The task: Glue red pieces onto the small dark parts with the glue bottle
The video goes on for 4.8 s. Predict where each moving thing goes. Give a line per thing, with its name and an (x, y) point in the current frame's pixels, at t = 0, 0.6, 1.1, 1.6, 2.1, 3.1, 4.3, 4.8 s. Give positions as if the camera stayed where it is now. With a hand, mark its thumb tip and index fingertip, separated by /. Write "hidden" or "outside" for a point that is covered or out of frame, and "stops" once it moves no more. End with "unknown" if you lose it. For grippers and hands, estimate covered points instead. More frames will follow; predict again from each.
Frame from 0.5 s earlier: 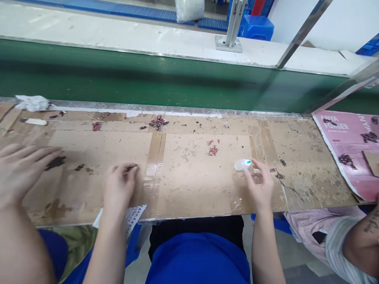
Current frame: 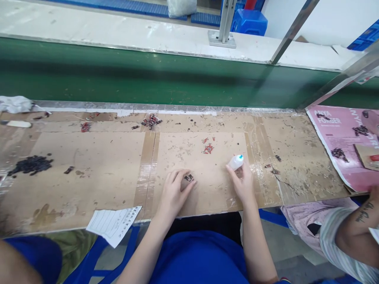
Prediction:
clear glue bottle with blue tip: (236, 163) (234, 173) (215, 178) (214, 178) (215, 178) (229, 172) (213, 183) (214, 182)
small dark part: (189, 178) (192, 179) (193, 179) (193, 180) (193, 179) (196, 177) stops
left hand: (193, 180)/(191, 173) (191, 182)/(195, 174) (190, 181)/(193, 180) (191, 181)/(194, 180) (191, 181)/(194, 180) (194, 179)/(196, 177) (187, 187)/(191, 185) (187, 187)/(191, 186)
right hand: (226, 167)/(230, 159) (237, 171)/(233, 170) (212, 175)/(214, 180) (211, 175)/(212, 180) (212, 174)/(214, 180) (230, 169)/(227, 175) (209, 180)/(210, 184) (211, 179)/(211, 185)

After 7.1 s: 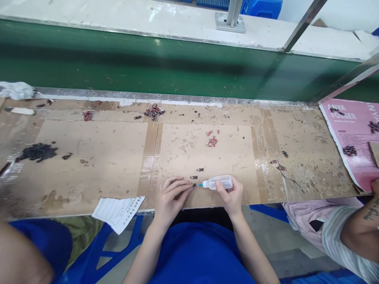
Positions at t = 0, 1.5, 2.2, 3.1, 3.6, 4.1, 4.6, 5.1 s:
clear glue bottle with blue tip: (218, 183) (216, 182) (247, 159) stops
small dark part: (200, 170) (200, 170) (200, 170) (200, 170) (200, 170) (207, 171) (209, 174) (208, 177)
left hand: (190, 187)/(193, 187) (190, 187)/(190, 185) (195, 161)/(198, 160) (208, 172)/(207, 180) (197, 168)/(200, 170) (204, 171)/(204, 172) (208, 177)/(206, 175) (206, 180)/(206, 178)
right hand: (215, 180)/(214, 182) (213, 179)/(212, 184) (237, 162)/(250, 157) (211, 179)/(208, 174) (210, 168)/(209, 168) (207, 171)/(207, 171) (210, 175)/(208, 175) (209, 180)/(207, 177)

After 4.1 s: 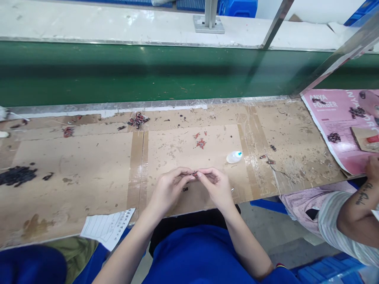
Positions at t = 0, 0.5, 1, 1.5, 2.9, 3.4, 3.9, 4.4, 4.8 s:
small dark part: (195, 174) (196, 176) (194, 180) (200, 179) (250, 168) stops
tiny red piece: (196, 173) (197, 176) (196, 179) (202, 178) (249, 167) stops
tiny red piece: hidden hidden hidden hidden (196, 174) (193, 176) (192, 182) (193, 182) (192, 186)
left hand: (194, 174)/(194, 174) (196, 180)/(196, 177) (195, 183)/(196, 180) (204, 182)/(204, 181) (185, 179)/(188, 177) (186, 180)/(188, 179) (189, 184)/(192, 182) (192, 185)/(193, 183) (191, 188)/(194, 185)
right hand: (196, 173)/(197, 173) (199, 177)/(197, 178) (197, 182)/(196, 179) (204, 181)/(203, 176) (196, 176)/(193, 177) (194, 179)/(191, 177) (195, 182)/(189, 181) (195, 183)/(190, 181) (195, 187)/(190, 183)

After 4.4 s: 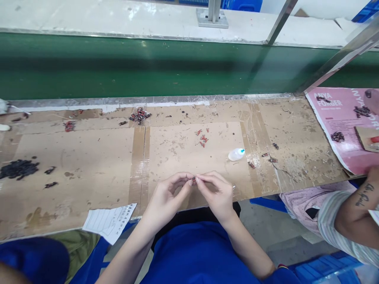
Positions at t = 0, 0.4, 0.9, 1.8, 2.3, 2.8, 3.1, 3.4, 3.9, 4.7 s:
small dark part: (194, 180) (195, 182) (208, 175) (253, 170) (253, 165) stops
small dark part: (186, 186) (186, 186) (186, 186) (186, 186) (186, 186) (186, 186) (186, 186) (187, 185) (193, 188) (196, 190)
tiny red piece: (195, 179) (195, 182) (205, 174) (247, 170) hidden hidden hidden hidden hidden hidden
tiny red piece: hidden hidden hidden hidden hidden (198, 168) (192, 172) (196, 181) (194, 187) (197, 190)
left hand: (194, 182)/(195, 180) (193, 184)/(196, 182) (203, 177)/(206, 175) (194, 148)/(204, 150) unknown
right hand: (197, 180)/(192, 177) (197, 184)/(192, 179) (206, 177)/(204, 171) (251, 173)/(249, 170) (221, 180)/(215, 176) (197, 171)/(194, 169) (194, 175)/(190, 173) (196, 181)/(194, 178) (194, 187)/(193, 187) (201, 192)/(199, 188)

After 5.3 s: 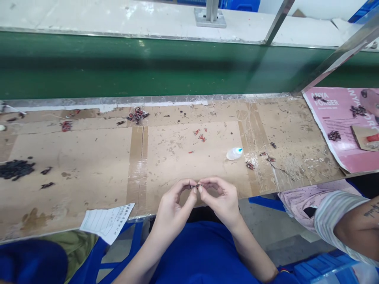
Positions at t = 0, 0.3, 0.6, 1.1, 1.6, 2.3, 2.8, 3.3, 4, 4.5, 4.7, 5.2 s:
clear glue bottle with blue tip: (235, 154) (235, 154) (235, 154) (235, 154) (235, 154) (240, 155) (225, 171) (209, 179) stops
small dark part: (195, 186) (222, 173) (251, 161) stops
small dark part: hidden hidden hidden hidden (94, 182) (103, 178) (186, 184) stops
small dark part: (46, 170) (46, 170) (46, 170) (88, 169) (123, 168) (178, 169) stops
tiny red piece: (197, 186) (222, 173) hidden hidden hidden hidden hidden hidden hidden hidden hidden hidden
left hand: (195, 188)/(198, 186) (186, 181)/(183, 168) (82, 173)/(87, 168) (65, 163)/(69, 166) (144, 163)/(146, 163) (102, 177)/(107, 175) (183, 185)/(187, 184) (183, 185)/(184, 181) stops
right hand: (199, 188)/(197, 184) (226, 175)/(224, 174) (253, 164)/(254, 161) (248, 164)/(248, 159) (225, 163)/(238, 151) (231, 159)/(240, 157) (226, 170)/(223, 165) (206, 177)/(207, 179) stops

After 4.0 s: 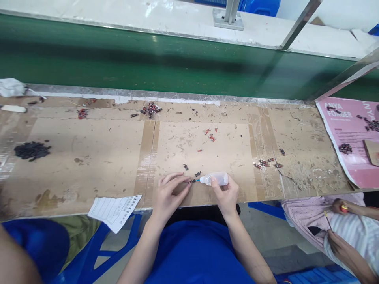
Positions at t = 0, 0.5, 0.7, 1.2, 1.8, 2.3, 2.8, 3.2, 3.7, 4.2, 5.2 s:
clear glue bottle with blue tip: (214, 179) (216, 179) (214, 179) (215, 179) (231, 171) (230, 157) stops
small dark part: (192, 181) (192, 181) (192, 181) (193, 181) (192, 182) (191, 182) (192, 183) (193, 184) (196, 184) (197, 184) (235, 169)
tiny red piece: (200, 151) (200, 151) (200, 151) (200, 151) (200, 151) (199, 150) (200, 179) (200, 181) (197, 184) (198, 183) (235, 169)
left hand: (189, 183)/(190, 180) (188, 183)/(190, 180) (188, 183)/(190, 180) (189, 183)/(190, 180) (189, 183)/(190, 177) (199, 148)/(199, 152) (193, 185)/(202, 182) (191, 184)/(194, 183) (192, 186)/(194, 185) (196, 188)/(196, 185) (197, 174)/(202, 170)
right hand: (211, 177)/(211, 182) (212, 177)/(212, 181) (211, 177)/(211, 182) (212, 177)/(212, 182) (226, 172)/(230, 170) (223, 167)/(241, 160) (199, 179)/(198, 179) (201, 181)/(198, 180) (197, 184)/(196, 186) (200, 185)/(199, 186) (239, 173)/(236, 169)

